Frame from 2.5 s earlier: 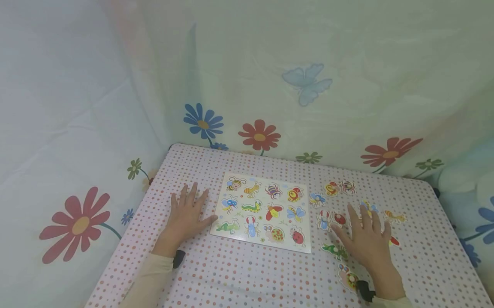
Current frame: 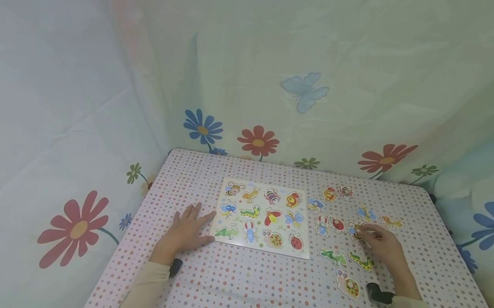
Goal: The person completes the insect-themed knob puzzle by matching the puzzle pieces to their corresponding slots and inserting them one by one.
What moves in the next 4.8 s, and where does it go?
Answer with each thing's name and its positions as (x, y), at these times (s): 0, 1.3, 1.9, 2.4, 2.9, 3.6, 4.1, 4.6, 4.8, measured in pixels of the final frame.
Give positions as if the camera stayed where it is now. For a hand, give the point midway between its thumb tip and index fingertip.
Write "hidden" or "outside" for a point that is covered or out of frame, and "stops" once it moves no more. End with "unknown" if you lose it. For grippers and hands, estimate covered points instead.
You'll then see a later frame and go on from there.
striped bee puzzle piece: (356, 230) (354, 230) (339, 225) (318, 217) (293, 204) (260, 194) (245, 190) (231, 188) (230, 188)
right hand: (370, 229) (371, 231) (354, 223) (332, 215) (308, 204) (274, 192) (258, 188) (245, 187) (243, 188)

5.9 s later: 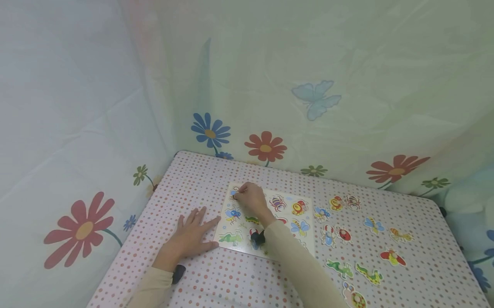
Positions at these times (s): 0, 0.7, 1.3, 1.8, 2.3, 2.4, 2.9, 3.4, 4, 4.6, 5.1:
right hand: (248, 194) (274, 193) (310, 200) (348, 210) (386, 215) (393, 216) (421, 221) (423, 228) (418, 235) (414, 237) (413, 238)

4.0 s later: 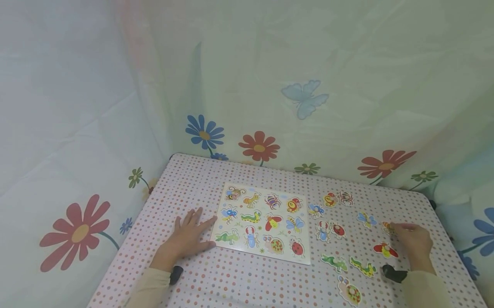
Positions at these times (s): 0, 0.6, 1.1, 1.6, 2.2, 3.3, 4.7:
orange ant puzzle piece: (389, 227) (388, 227) (388, 227) (374, 224) (338, 216) (291, 205) (248, 201)
right hand: (409, 228) (405, 230) (405, 231) (390, 222) (352, 215) (304, 204) (261, 199)

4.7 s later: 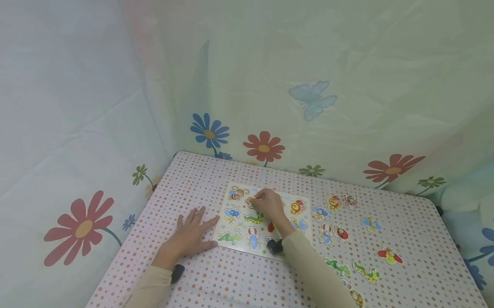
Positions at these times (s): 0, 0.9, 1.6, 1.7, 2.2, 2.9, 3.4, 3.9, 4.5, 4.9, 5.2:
right hand: (264, 200) (265, 198) (285, 195) (288, 195) (310, 201) (346, 198) (364, 194) (369, 192) (367, 201) stops

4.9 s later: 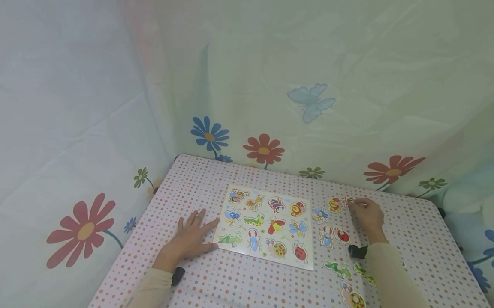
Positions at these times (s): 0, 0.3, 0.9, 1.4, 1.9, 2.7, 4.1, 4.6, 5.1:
purple spider puzzle piece: (349, 203) (348, 203) (350, 205) (348, 206) (333, 202) (299, 198) (274, 204) stops
right hand: (365, 204) (365, 204) (367, 205) (363, 206) (346, 201) (312, 198) (287, 204) stops

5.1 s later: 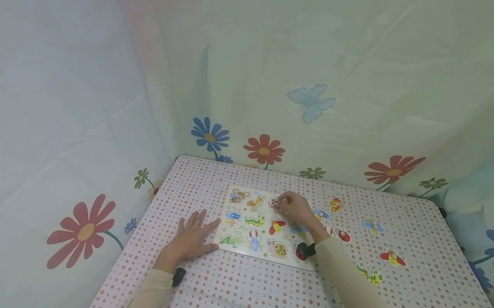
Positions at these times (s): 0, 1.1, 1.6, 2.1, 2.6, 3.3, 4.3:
right hand: (289, 202) (323, 193) (343, 193) (348, 196) (348, 201) (348, 205) (349, 205)

